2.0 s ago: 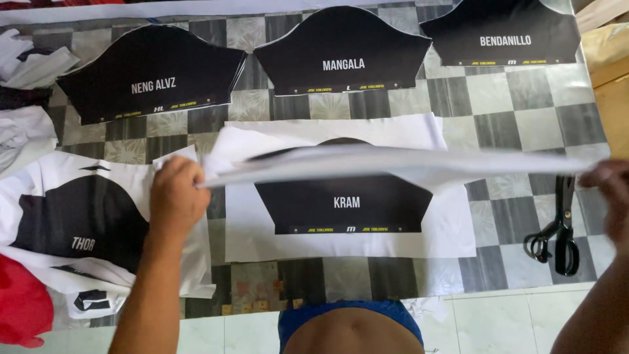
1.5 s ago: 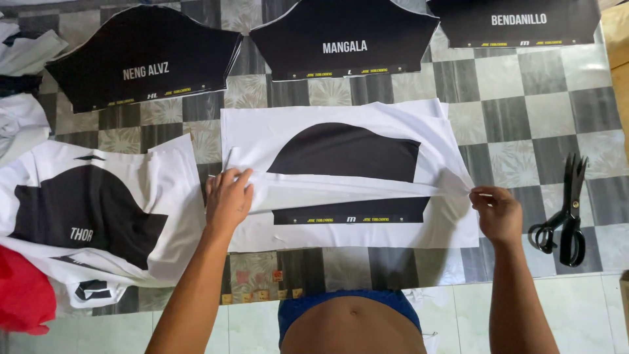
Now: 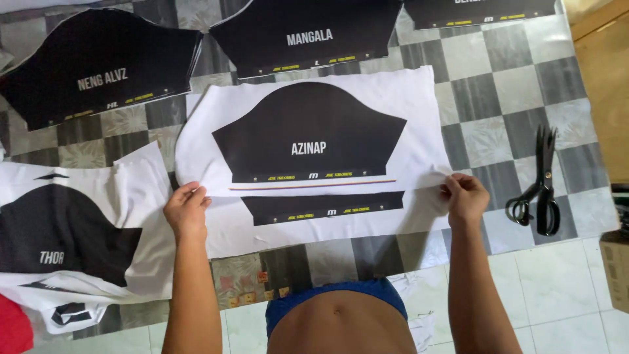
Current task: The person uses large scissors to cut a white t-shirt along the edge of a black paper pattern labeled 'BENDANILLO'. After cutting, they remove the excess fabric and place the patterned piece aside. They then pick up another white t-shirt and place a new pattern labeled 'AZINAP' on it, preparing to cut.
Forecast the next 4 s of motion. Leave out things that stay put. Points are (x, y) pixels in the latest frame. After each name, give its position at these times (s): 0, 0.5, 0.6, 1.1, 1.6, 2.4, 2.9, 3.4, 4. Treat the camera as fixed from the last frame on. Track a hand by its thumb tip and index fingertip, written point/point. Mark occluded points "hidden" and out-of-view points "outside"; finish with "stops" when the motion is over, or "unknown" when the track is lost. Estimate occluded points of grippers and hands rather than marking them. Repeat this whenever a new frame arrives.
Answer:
white fabric with black AZINAP sleeve print: (310, 140) (313, 157) (313, 160) (317, 164) stops
left hand: (205, 187)/(197, 182) (206, 205)/(196, 197) (208, 208)/(198, 199) (212, 216)/(202, 206) (212, 217)/(203, 207) (212, 216)/(204, 207) (210, 222)/(201, 212) stops
right hand: (448, 176)/(452, 177) (455, 192)/(462, 191) (458, 195)/(464, 193) (461, 206)/(466, 203) (464, 211)/(468, 205) (465, 215)/(472, 207) (461, 209)/(472, 204) stops

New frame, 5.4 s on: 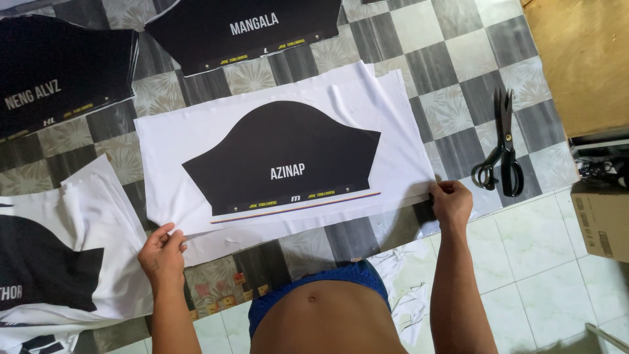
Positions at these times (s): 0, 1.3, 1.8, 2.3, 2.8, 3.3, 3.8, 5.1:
white fabric with black AZINAP sleeve print: (285, 160) (286, 162) (292, 161) (298, 162) stops
left hand: (180, 231)/(172, 224) (179, 235)/(162, 225) (194, 235)/(179, 222) (162, 223)/(161, 224) (170, 237)/(174, 242) (171, 240)/(175, 245) (174, 243)/(177, 248) (162, 236)/(165, 239)
right hand: (430, 186)/(436, 185) (434, 183)/(444, 182) (423, 182)/(432, 173) (427, 182)/(438, 176) (427, 183)/(438, 174) (426, 184)/(440, 174) (427, 180)/(439, 172) (429, 171)/(441, 169)

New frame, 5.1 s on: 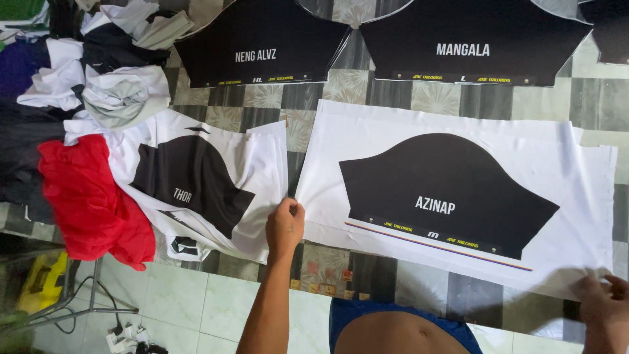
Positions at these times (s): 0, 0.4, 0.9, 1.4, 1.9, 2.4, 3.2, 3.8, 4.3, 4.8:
left hand: (298, 207)/(298, 211) (292, 207)/(296, 199) (293, 209)/(303, 205) (293, 211)/(302, 205) (292, 212)/(301, 207) (321, 224)/(318, 209) (329, 240)/(324, 221) (320, 195)/(317, 178) (352, 231)/(342, 202) (321, 225)/(306, 202)
right hand: (585, 267)/(602, 271) (581, 268)/(600, 274) (580, 266)/(600, 274) (582, 266)/(599, 273) (582, 264)/(600, 271) (585, 267)/(603, 272) (576, 278)/(601, 270) (578, 287)/(606, 277) (578, 278)/(603, 271) (577, 281)/(600, 274)

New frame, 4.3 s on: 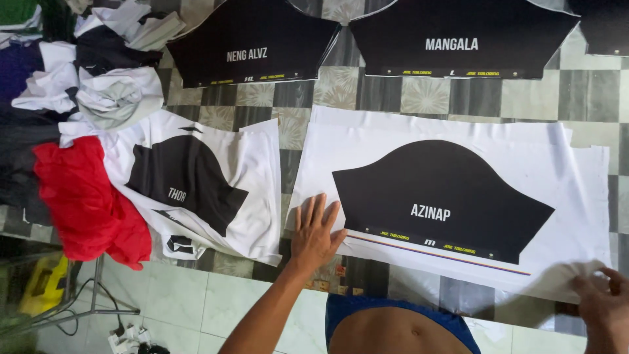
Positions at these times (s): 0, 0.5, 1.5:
white fabric with black AZINAP sleeve print: (435, 201) (437, 201) (418, 197)
left hand: (346, 229)/(336, 201) (316, 224)/(301, 202) (315, 229)/(296, 210)
right hand: (574, 273)/(599, 265) (573, 276)/(596, 268) outside

